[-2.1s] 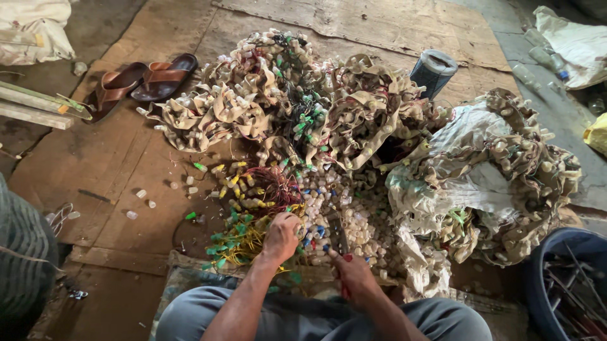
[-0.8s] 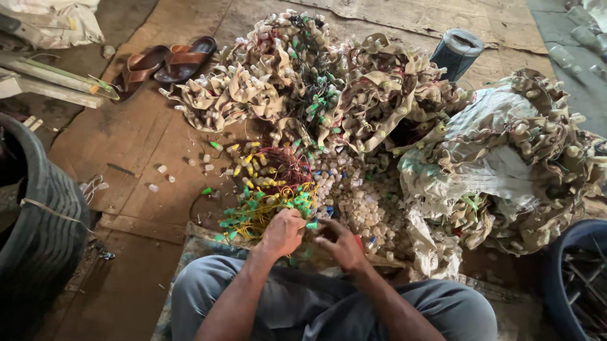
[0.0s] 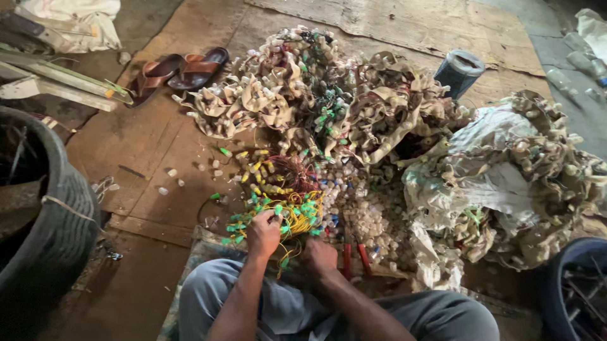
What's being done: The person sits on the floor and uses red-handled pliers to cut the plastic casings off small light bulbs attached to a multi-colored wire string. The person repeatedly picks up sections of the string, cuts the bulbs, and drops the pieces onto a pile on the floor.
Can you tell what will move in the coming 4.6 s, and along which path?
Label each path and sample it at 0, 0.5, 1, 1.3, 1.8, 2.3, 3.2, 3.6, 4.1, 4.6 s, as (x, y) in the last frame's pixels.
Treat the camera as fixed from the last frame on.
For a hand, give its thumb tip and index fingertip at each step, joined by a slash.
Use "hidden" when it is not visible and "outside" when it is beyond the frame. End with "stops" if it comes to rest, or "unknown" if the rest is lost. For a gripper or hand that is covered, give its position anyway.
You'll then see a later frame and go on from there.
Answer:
red-handled pliers: (353, 246) (353, 246) (353, 246) (353, 246) (353, 246) (353, 246) (345, 217) (330, 229) (327, 226) (347, 211)
left hand: (281, 216)/(277, 215) (324, 230)/(326, 215) (317, 222)/(319, 216) (319, 221)/(321, 214) (312, 223)/(314, 212) (321, 214)/(320, 210) (301, 195)/(301, 193) (299, 195)/(299, 193) (299, 198)/(299, 195) (306, 200)/(306, 196)
right hand: (303, 252)/(309, 250) (336, 219)/(336, 233) (333, 214)/(329, 210) (335, 214)/(333, 220) (340, 213)/(336, 217) (348, 220)/(350, 222) (350, 250)/(343, 231) (346, 254)/(343, 246) (338, 246)/(338, 233) (345, 227)/(344, 233)

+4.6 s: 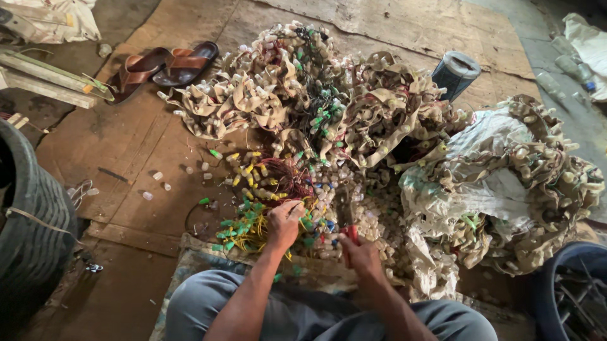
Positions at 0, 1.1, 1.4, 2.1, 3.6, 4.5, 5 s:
red-handled pliers: (347, 225) (357, 240) (343, 241) (343, 241) (343, 241) (343, 241) (341, 228)
left hand: (301, 208)/(300, 204) (305, 228)/(307, 217) (310, 225)/(308, 219) (323, 242)/(322, 230) (315, 234)/(317, 230) (315, 223)/(316, 222) (302, 210)/(302, 209)
right hand: (341, 236)/(339, 242) (327, 249)/(329, 242) (296, 274)/(284, 265) (334, 228)/(328, 235) (353, 220)/(355, 208) (339, 228)/(347, 226) (336, 240)/(340, 238)

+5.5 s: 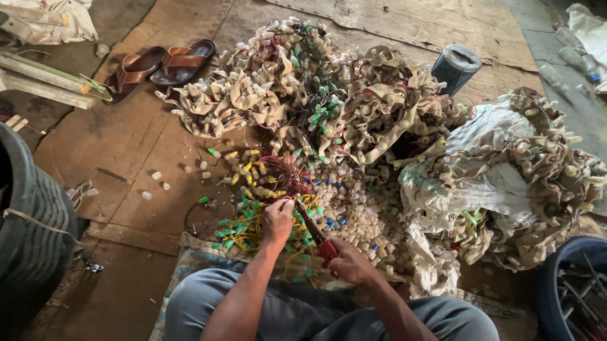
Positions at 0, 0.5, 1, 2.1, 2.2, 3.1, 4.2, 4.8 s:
red-handled pliers: (320, 240) (324, 241) (326, 246) (324, 240) (323, 239) (355, 223) (354, 259) (354, 259)
left hand: (290, 202)/(291, 202) (289, 207)/(289, 215) (287, 211)/(291, 217) (293, 205)/(293, 202) (292, 207)/(292, 204) (297, 209)/(297, 205) (297, 272)/(297, 265) (312, 239)/(316, 234)
right hand: (330, 265)/(322, 251) (336, 264)/(324, 250) (337, 269)/(329, 258) (323, 253)/(326, 252) (323, 254)/(326, 252) (343, 227)/(346, 243) (342, 229)/(356, 214) (324, 226)/(324, 240)

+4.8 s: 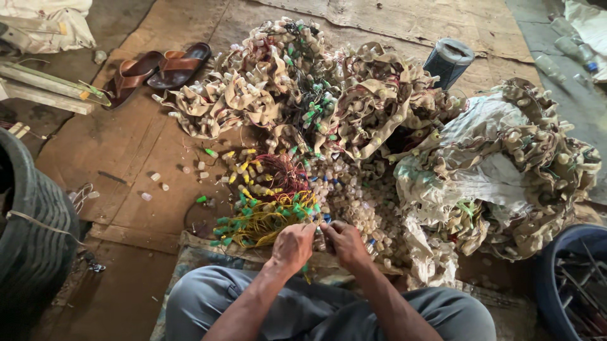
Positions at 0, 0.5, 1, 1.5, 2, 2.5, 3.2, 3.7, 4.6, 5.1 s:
red-handled pliers: (342, 246) (342, 246) (342, 246) (342, 246) (342, 246) (342, 246) (328, 245) (319, 253) (355, 228) (350, 235)
left hand: (310, 233)/(314, 228) (311, 235)/(310, 234) (309, 233)/(309, 231) (306, 237)/(310, 210) (306, 231)/(309, 221) (311, 220)/(309, 219) (299, 205)/(300, 205) (302, 209)/(304, 210) (299, 210)/(290, 204) (273, 238)/(271, 233)
right hand: (321, 220)/(322, 234) (328, 225)/(324, 223) (338, 228)/(334, 220) (327, 226)/(326, 220) (325, 226)/(323, 229) (338, 231)/(354, 222) (346, 271)/(336, 251) (334, 278)/(327, 262) (348, 233)/(349, 244) (344, 242)/(342, 250)

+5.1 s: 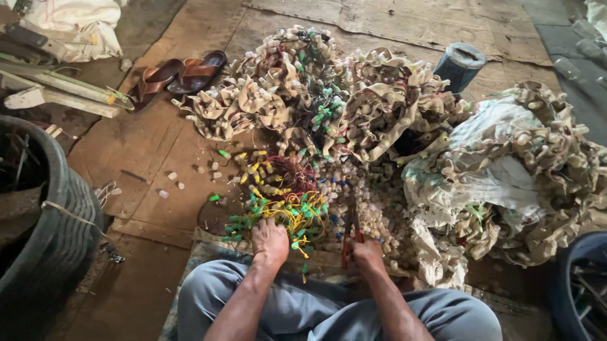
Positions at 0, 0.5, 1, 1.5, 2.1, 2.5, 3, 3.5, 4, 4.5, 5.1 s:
red-handled pliers: (352, 232) (356, 234) (358, 232) hidden hidden hidden (346, 246) stops
yellow wire string with green bulbs: (281, 218) (290, 187) (303, 150) (313, 223) (298, 227) (292, 224) (291, 224) (284, 226) stops
left hand: (281, 235)/(278, 231) (284, 162)/(285, 149) (276, 121)/(280, 109) (302, 195)/(306, 194) (264, 198)/(261, 193) (331, 237)/(336, 224) (318, 219)/(318, 208) (321, 231)/(330, 218) (322, 226)/(322, 223) (324, 227)/(322, 226) (324, 230)/(326, 218)
right hand: (349, 241)/(348, 249) (348, 238)/(349, 243) (354, 233)/(356, 234) (364, 210)/(340, 207) (341, 228)/(339, 210) (338, 235)/(337, 208) (339, 229)/(336, 213) (335, 221)/(333, 219) (337, 226)/(336, 214) (340, 221)/(336, 216) (338, 218)/(332, 219)

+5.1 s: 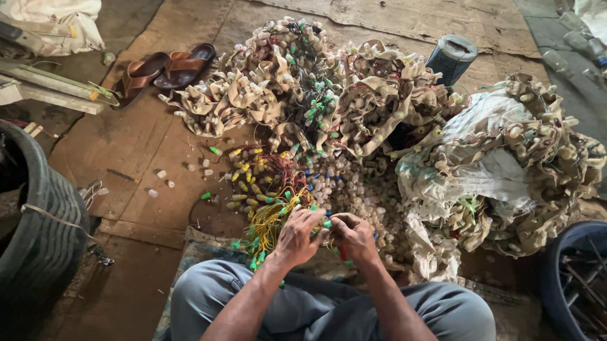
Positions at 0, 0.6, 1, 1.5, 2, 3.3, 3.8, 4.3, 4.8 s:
red-handled pliers: (342, 244) (342, 244) (346, 236) (354, 229) (346, 232) (328, 239) (330, 236) (363, 222) (353, 221)
yellow wire string with green bulbs: (275, 226) (272, 227) (274, 228) (274, 231) (273, 232) (271, 231) (271, 231) (271, 231) (288, 232)
left hand: (321, 231)/(323, 218) (325, 229)/(325, 218) (315, 215)/(316, 214) (313, 214)/(315, 214) (302, 205)/(302, 203) (304, 206)/(302, 204) (304, 206)/(302, 204) (307, 206)/(307, 205) (283, 194)/(284, 188)
right hand: (334, 218)/(329, 219) (337, 220)/(333, 218) (343, 236)/(351, 240) (351, 228)/(351, 234) (355, 261)/(343, 242) (340, 267)/(332, 255) (330, 257)/(337, 252) (354, 231)/(352, 244) (350, 236)/(348, 239)

